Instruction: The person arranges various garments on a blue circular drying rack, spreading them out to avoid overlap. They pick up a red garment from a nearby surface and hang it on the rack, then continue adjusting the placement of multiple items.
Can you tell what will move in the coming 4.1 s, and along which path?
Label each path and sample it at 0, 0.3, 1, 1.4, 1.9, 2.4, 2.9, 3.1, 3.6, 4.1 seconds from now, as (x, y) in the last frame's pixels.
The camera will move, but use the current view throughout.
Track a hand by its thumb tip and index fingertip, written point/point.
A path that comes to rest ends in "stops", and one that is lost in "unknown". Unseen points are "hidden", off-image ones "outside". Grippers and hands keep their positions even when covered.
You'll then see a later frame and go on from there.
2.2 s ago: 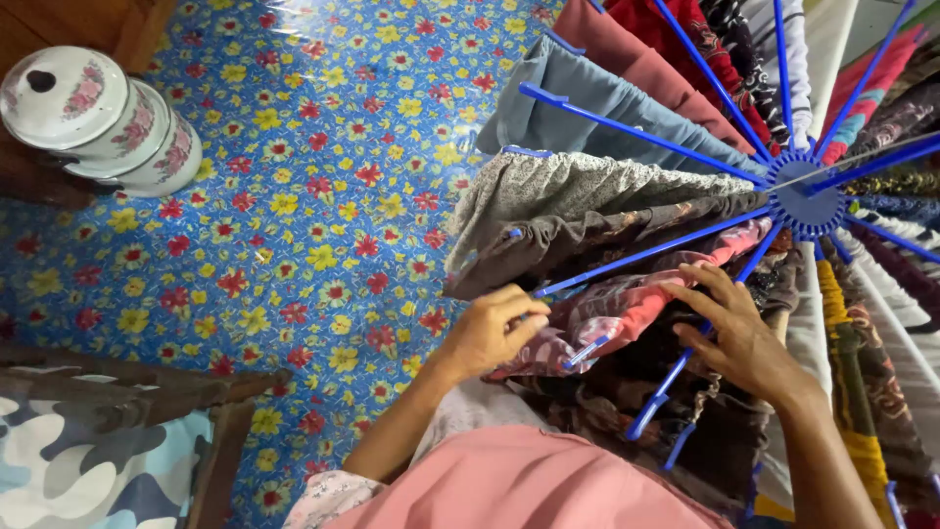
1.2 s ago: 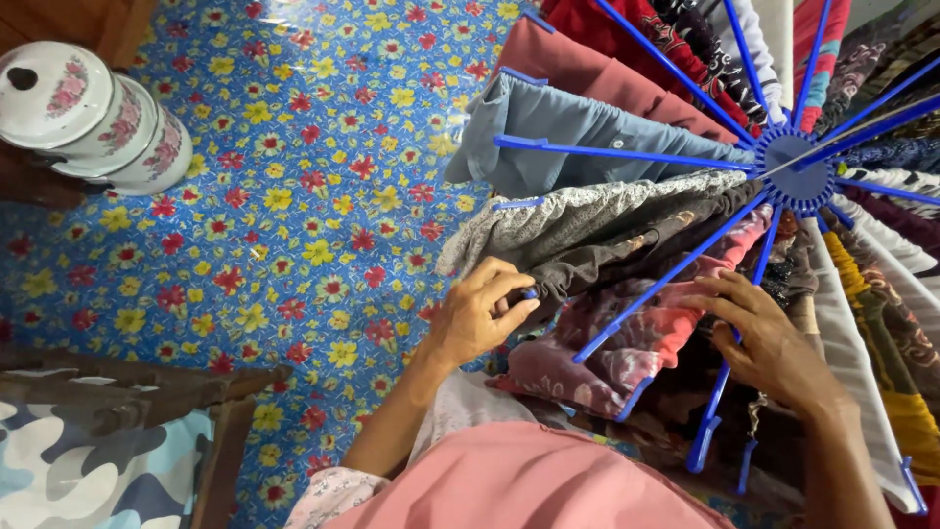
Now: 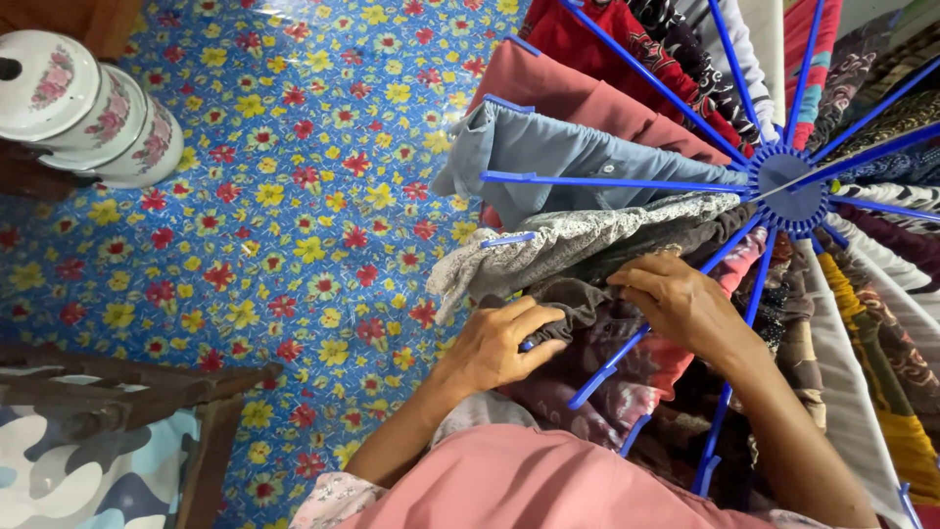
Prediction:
blue circular drying rack: (787, 188) (801, 200) (815, 206) (804, 208) (800, 205) (802, 205) (791, 212) (788, 210) (782, 204) (769, 193)
dark brown patterned garment: (602, 282) (607, 292) (617, 283) (603, 287) (577, 291) (583, 309) (581, 318) stops
grey speckled garment: (566, 240) (566, 240) (566, 240) (566, 240) (566, 240) (566, 240) (578, 255) (573, 256) (572, 259) (565, 263)
left hand: (560, 343)/(562, 317) (549, 345)/(551, 322) (537, 337)/(540, 318) (535, 338)/(533, 315) (541, 333)/(547, 313) (552, 346)/(545, 313) (492, 267)/(490, 241) (490, 275)/(489, 253) (503, 290)/(499, 278) (504, 311)/(501, 295)
right hand: (623, 294)/(615, 283) (641, 296)/(637, 283) (735, 250)/(718, 239) (645, 280)/(636, 271) (598, 301)/(595, 283) (609, 318)/(605, 298) (619, 252)/(617, 232) (613, 250)/(612, 234) (592, 269)/(593, 246) (603, 271)/(607, 242)

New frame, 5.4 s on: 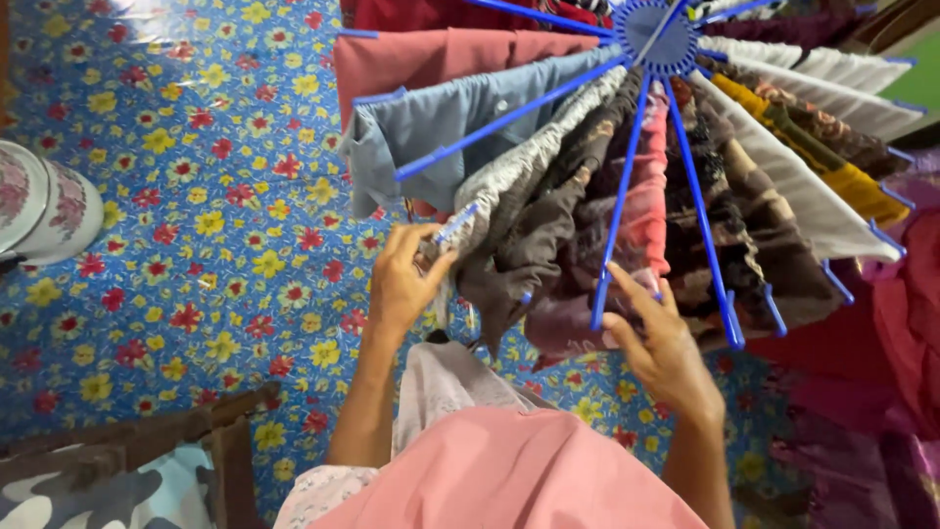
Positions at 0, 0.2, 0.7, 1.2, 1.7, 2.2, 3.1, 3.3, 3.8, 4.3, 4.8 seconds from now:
blue circular drying rack: (655, 35) (658, 41) (695, 44) (695, 29) (687, 12) outside outside stops
grey speckled garment: (511, 173) (520, 179) (540, 195) stops
light blue garment: (455, 125) (455, 125) (455, 125) (509, 143) (502, 157) (511, 160) (538, 153) (537, 154) (557, 155) (559, 153) (548, 153)
left hand: (457, 258)/(441, 230) (455, 256)/(441, 235) (423, 228)/(416, 211) (435, 170)/(419, 134) (456, 174)/(445, 165) (461, 191)/(454, 181) (468, 211)/(461, 199) (468, 213)/(461, 201) (476, 218)/(471, 204) (480, 225)/(475, 211) (479, 227)/(470, 219)
right hand: (609, 321)/(611, 273) (596, 344)/(607, 289) (654, 336)/(657, 308) (596, 245)/(587, 215) (547, 146)/(534, 110) (546, 140)/(541, 133) (616, 107)/(601, 84) (619, 106)/(609, 73) (655, 87)/(639, 68) (655, 88)/(641, 65) (632, 101)/(620, 76)

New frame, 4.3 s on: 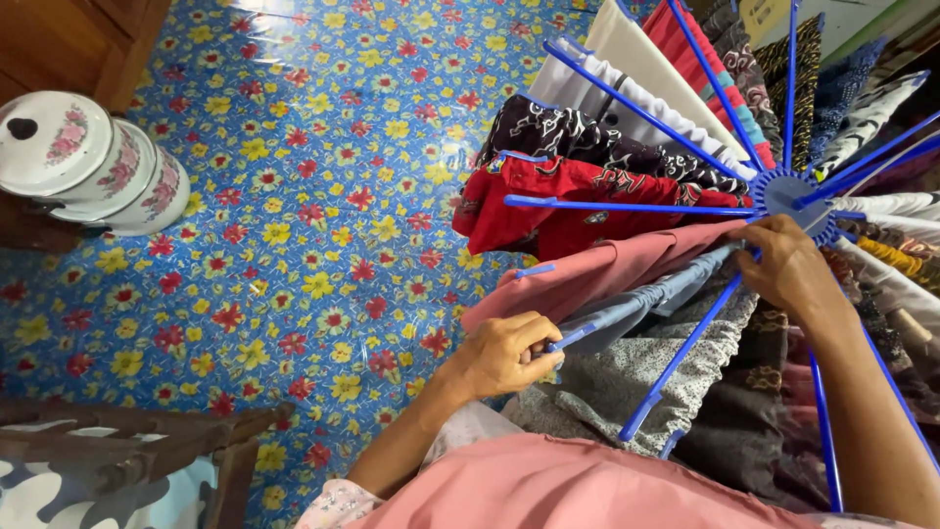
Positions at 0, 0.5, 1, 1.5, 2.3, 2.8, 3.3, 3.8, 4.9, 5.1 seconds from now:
blue circular drying rack: (793, 206) (793, 208) (795, 211) (795, 211) (789, 209) (791, 210) (767, 214) (759, 219) (767, 227) (761, 227)
light blue garment: (643, 306) (637, 306) (636, 314) (633, 317) (623, 315) (609, 322) (590, 345) stops
plain salmon pink garment: (602, 269) (602, 269) (602, 269) (602, 269) (602, 269) (602, 269) (561, 273) (568, 276) (596, 304) (588, 319)
red patterned garment: (580, 203) (580, 203) (580, 203) (580, 203) (580, 203) (580, 203) (580, 203) (580, 203) (580, 203) (545, 233)
left hand: (554, 356)/(554, 344) (553, 359)/(548, 351) (554, 361)/(549, 351) (556, 368)/(552, 356) (562, 375)/(556, 355) (548, 349)/(538, 311) (513, 287)/(514, 273) (510, 298)/(495, 279) (516, 228)/(514, 222) (462, 194)/(466, 180)
right hand: (742, 258)/(732, 234) (718, 267)/(711, 241) (686, 296)/(673, 268) (683, 304)/(675, 268) (630, 332)/(616, 312) (623, 340)/(616, 307) (619, 274)/(615, 246) (664, 256)/(660, 238) (646, 246)/(656, 233) (634, 218)/(633, 193)

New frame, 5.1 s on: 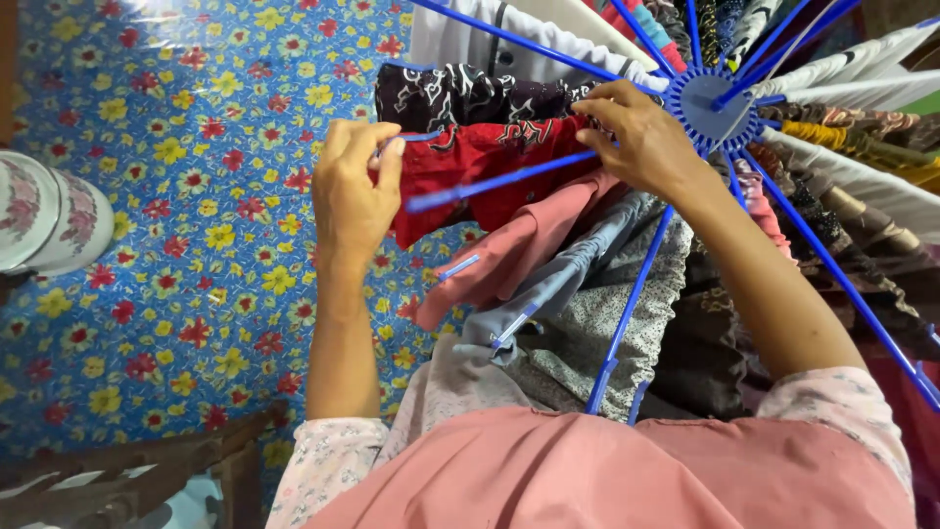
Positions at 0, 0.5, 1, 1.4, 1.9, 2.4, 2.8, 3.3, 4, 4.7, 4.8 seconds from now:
blue circular drying rack: (712, 109) (715, 113) (735, 101) (735, 101) (725, 85) (724, 72) (713, 72) (723, 75) (715, 73) (707, 71) (705, 70)
plain salmon pink garment: (526, 240) (526, 240) (526, 240) (526, 240) (589, 225) (576, 231) (587, 229) (611, 269) stops
red patterned garment: (485, 165) (482, 172) (510, 166) (520, 166) (520, 166) (520, 166) (520, 166) (520, 166) (572, 218) (496, 246) (496, 246)
black and white patterned garment: (477, 98) (477, 98) (477, 98) (477, 98) (477, 98) (477, 98) (477, 98) (477, 98) (477, 98) (523, 180) (514, 178)
left hand: (397, 147)/(397, 130) (405, 166)/(399, 130) (409, 165)/(406, 153) (424, 200)/(422, 180) (482, 257)/(482, 242) (492, 267)/(495, 249) (512, 288)/(513, 268) (506, 271)/(507, 258) (505, 271)/(503, 250) (469, 243)/(469, 225) (470, 247)/(471, 226)
right hand: (585, 131)/(579, 105) (573, 137)/(559, 117) (654, 273)/(650, 238) (675, 341)/(684, 306) (639, 336)/(649, 296) (668, 326)/(667, 291) (699, 324)/(688, 289) (735, 309)/(731, 282) (714, 321)/(726, 293) (668, 326)/(678, 295) (669, 327)/(680, 297)

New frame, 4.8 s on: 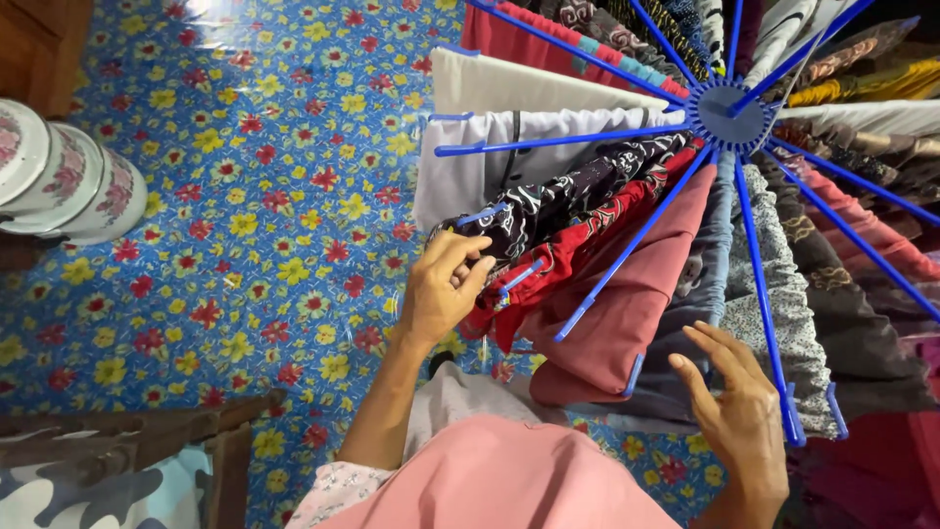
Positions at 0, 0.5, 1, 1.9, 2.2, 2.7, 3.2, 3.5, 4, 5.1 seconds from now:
blue circular drying rack: (730, 116) (712, 121) (720, 123) (711, 139) (708, 134) (707, 125) (705, 116) (708, 115) (715, 115) (713, 124)
black and white patterned garment: (543, 203) (522, 214) (517, 211) (518, 238) stops
white garment with dark stripe: (507, 150) (507, 150) (507, 150) (465, 188) (466, 186) (491, 187) (493, 189) (495, 196) (495, 207) (488, 220)
left hand: (486, 263)/(489, 244) (453, 237)/(456, 220) (482, 261)/(484, 239) (424, 177)/(422, 160) (433, 175)/(429, 165) (435, 188)/(432, 176) (440, 194)/(435, 182) (443, 197)/(441, 186) (456, 208)/(456, 202) (474, 221)/(473, 218)
right hand: (676, 363)/(689, 333) (664, 340)/(669, 303) (589, 251)/(587, 229) (488, 171)/(482, 150) (493, 172)/(498, 169) (571, 175)/(566, 155) (547, 184)/(545, 152) (528, 184)/(532, 169) (519, 195)/(523, 188) (504, 217)/(508, 209)

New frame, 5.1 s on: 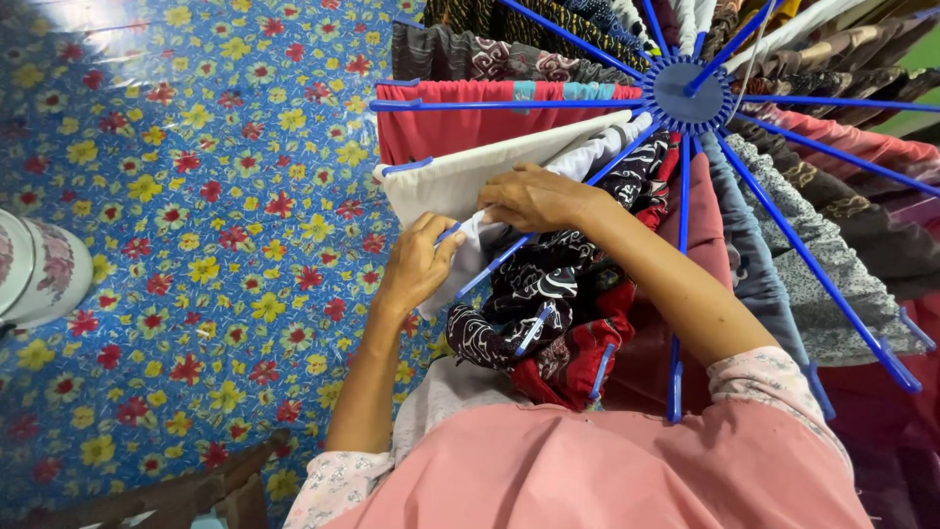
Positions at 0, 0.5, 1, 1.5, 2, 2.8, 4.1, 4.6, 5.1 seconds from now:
blue circular drying rack: (689, 94) (689, 96) (687, 95) (688, 96) (671, 117) stops
white garment with dark stripe: (477, 235) (482, 233) (480, 233) (476, 238) (486, 213) (480, 179) stops
left hand: (461, 236)/(459, 232) (469, 242)/(461, 233) (469, 243)/(461, 233) (461, 256)/(450, 245) (435, 262)/(414, 218) (486, 345)/(478, 306) (726, 405)/(731, 397) (689, 380)/(693, 366) (713, 367)/(718, 358)
right hand: (489, 222)/(491, 212) (486, 245)/(486, 222) (478, 244)/(478, 226) (482, 238)/(480, 226) (550, 194)/(543, 169) (616, 323)/(622, 278) (798, 434)/(819, 410) (853, 431)/(862, 410) (858, 414)/(860, 390)

